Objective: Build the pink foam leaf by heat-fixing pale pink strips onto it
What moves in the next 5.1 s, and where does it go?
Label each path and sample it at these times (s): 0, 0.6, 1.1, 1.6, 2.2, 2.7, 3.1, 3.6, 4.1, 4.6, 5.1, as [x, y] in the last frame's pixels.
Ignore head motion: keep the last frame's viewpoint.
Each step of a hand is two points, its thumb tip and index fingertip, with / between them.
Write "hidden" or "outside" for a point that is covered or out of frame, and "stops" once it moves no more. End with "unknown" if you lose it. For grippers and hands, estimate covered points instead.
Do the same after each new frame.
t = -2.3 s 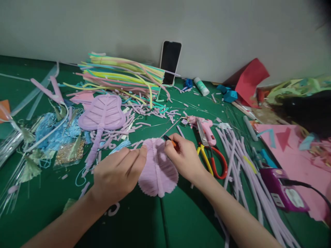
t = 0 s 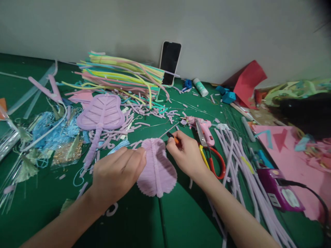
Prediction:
orange lighter: [175, 139] [181, 134] [181, 133] [170, 142] stops
thin metal rod: [165, 133] [165, 132] [139, 140] [133, 159] [148, 166] hidden hidden hidden hidden hidden hidden
left hand: [141, 153]/[140, 158] [140, 152]/[137, 158] [137, 144]/[138, 152] [140, 144]/[147, 152] [154, 165]/[151, 175] [98, 143]/[113, 140] [101, 136]/[114, 135] [105, 137]/[116, 133] [108, 139]/[120, 133] [108, 137]/[120, 132] [109, 137]/[122, 131]
right hand: [170, 141]/[173, 146] [176, 135]/[180, 143] [178, 134]/[181, 128] [159, 146]/[156, 143] [148, 155]/[150, 159] [156, 219]/[172, 217] unknown

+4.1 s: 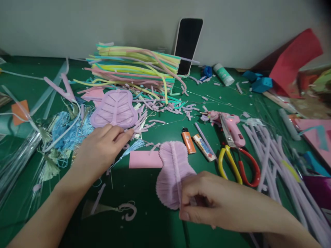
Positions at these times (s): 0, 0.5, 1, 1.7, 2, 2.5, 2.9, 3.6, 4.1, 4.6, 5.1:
pink ribbed leaf with wire stem: [175, 174] [175, 174] [175, 174] [175, 174] [169, 178] [166, 180] [160, 182] [162, 184] [162, 184] [162, 186] [162, 187]
left hand: [122, 140]/[133, 133] [122, 138]/[133, 131] [123, 138]/[136, 130] [123, 140]/[133, 137] [114, 137]/[126, 132] [113, 138]/[126, 133] [110, 137]/[124, 133] [136, 140]/[146, 140] [144, 142]/[147, 141] [148, 148]/[147, 143] [149, 152]/[148, 144]
right hand: [182, 215]/[190, 221] [181, 156]/[175, 146] [180, 166]/[189, 149] [171, 174]/[179, 173] [169, 159]/[166, 162] [158, 158]/[158, 160] [162, 150]/[157, 160] [168, 147]/[158, 162] [169, 145]/[158, 159] [169, 146]/[163, 165] [170, 146]/[159, 160]

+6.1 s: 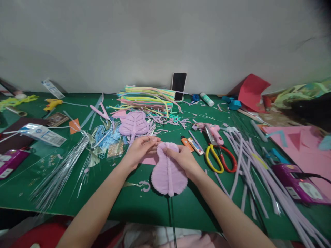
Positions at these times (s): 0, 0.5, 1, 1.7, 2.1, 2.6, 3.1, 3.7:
left hand: [159, 140]/[160, 140] [157, 140]/[159, 141] [157, 140]/[159, 141] [157, 140]/[159, 141] [158, 141]/[161, 141] [156, 137]/[157, 140] [158, 140]/[155, 147] [140, 131]/[141, 135]
right hand: [162, 149]/[163, 150] [171, 140]/[171, 154] [173, 138]/[167, 150] [174, 138]/[171, 153] [177, 139]/[178, 150] [218, 146]/[220, 149] [208, 142]/[206, 143] [199, 134]/[199, 138]

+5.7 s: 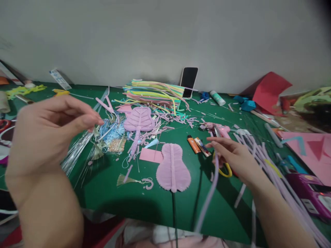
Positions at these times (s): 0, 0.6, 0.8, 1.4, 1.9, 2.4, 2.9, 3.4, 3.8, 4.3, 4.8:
long lilac pipe cleaner: [214, 185] [230, 163] stops
short pale pink strip: hidden hidden hidden hidden hidden [173, 144] [171, 144] [172, 143] [172, 142] [167, 142] [162, 149]
left hand: [103, 116]/[97, 118] [143, 134]/[141, 136] [141, 135]/[140, 136] [162, 149]/[159, 150] [163, 147]/[162, 148] [145, 130]/[148, 129] [144, 128]/[145, 125] [145, 127]/[146, 126] [137, 117]/[140, 118] [156, 132]/[158, 134] [156, 133]/[157, 140]
right hand: [212, 142]/[207, 140] [179, 159]/[177, 155] [178, 155]/[175, 155] [170, 153]/[169, 153] [171, 154]/[169, 151] [178, 147]/[176, 151] [178, 146]/[175, 153] [179, 145]/[176, 152] [180, 143]/[179, 148] [176, 146]/[176, 152] [169, 156]/[168, 161]

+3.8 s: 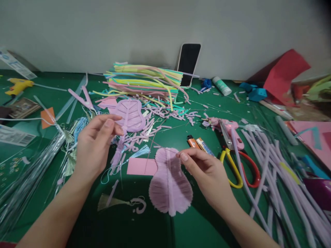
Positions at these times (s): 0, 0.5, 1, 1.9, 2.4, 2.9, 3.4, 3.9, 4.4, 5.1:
lilac veined leaf fan with handle: [128, 117] [128, 117] [128, 117] [128, 117] [128, 117] [128, 117] [124, 119] [127, 100] [149, 110] [150, 143]
short pale pink strip: [168, 152] [162, 153] [155, 163] hidden hidden hidden hidden hidden hidden hidden
left hand: [113, 120]/[120, 120] [144, 141]/[148, 142] [145, 142]/[147, 151] [145, 142]/[141, 138] [143, 148]/[145, 141] [144, 150]/[144, 142] [125, 135]/[118, 135] [123, 130]/[117, 127] [133, 141]/[131, 137] [127, 139]/[136, 132]
right hand: [180, 154]/[177, 159] [174, 158]/[174, 164] [164, 170]/[164, 176] [171, 175]/[166, 177] [227, 183]/[220, 182] [214, 188]/[206, 187] [192, 191]/[188, 192] [190, 183]/[186, 179] [177, 140]/[179, 125] [159, 139]/[157, 133]

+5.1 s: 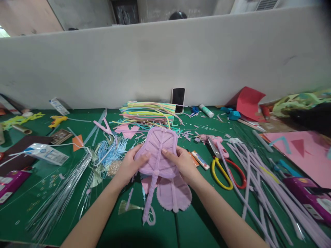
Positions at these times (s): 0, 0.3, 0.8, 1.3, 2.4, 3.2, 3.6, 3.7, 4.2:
lilac veined leaf fan with handle: [158, 155] [159, 157] [144, 146] [137, 143] [138, 150] stops
pink paper rectangle: [146, 185] [146, 185] [146, 185] [148, 185] [154, 177] stops
left hand: [144, 150]/[148, 147] [154, 157]/[154, 150] [134, 142]/[137, 143] [124, 138]/[128, 138] [126, 143]/[128, 143] [161, 173]/[160, 172] [156, 161]/[157, 157] [159, 162]/[158, 160] [160, 163]/[152, 166]
right hand: [164, 150]/[162, 147] [163, 151]/[159, 150] [167, 150]/[165, 147] [151, 184]/[150, 170] [162, 148]/[161, 149] [175, 167]/[175, 171] [181, 174]/[179, 173] [183, 173]/[180, 173] [185, 175]/[176, 170]

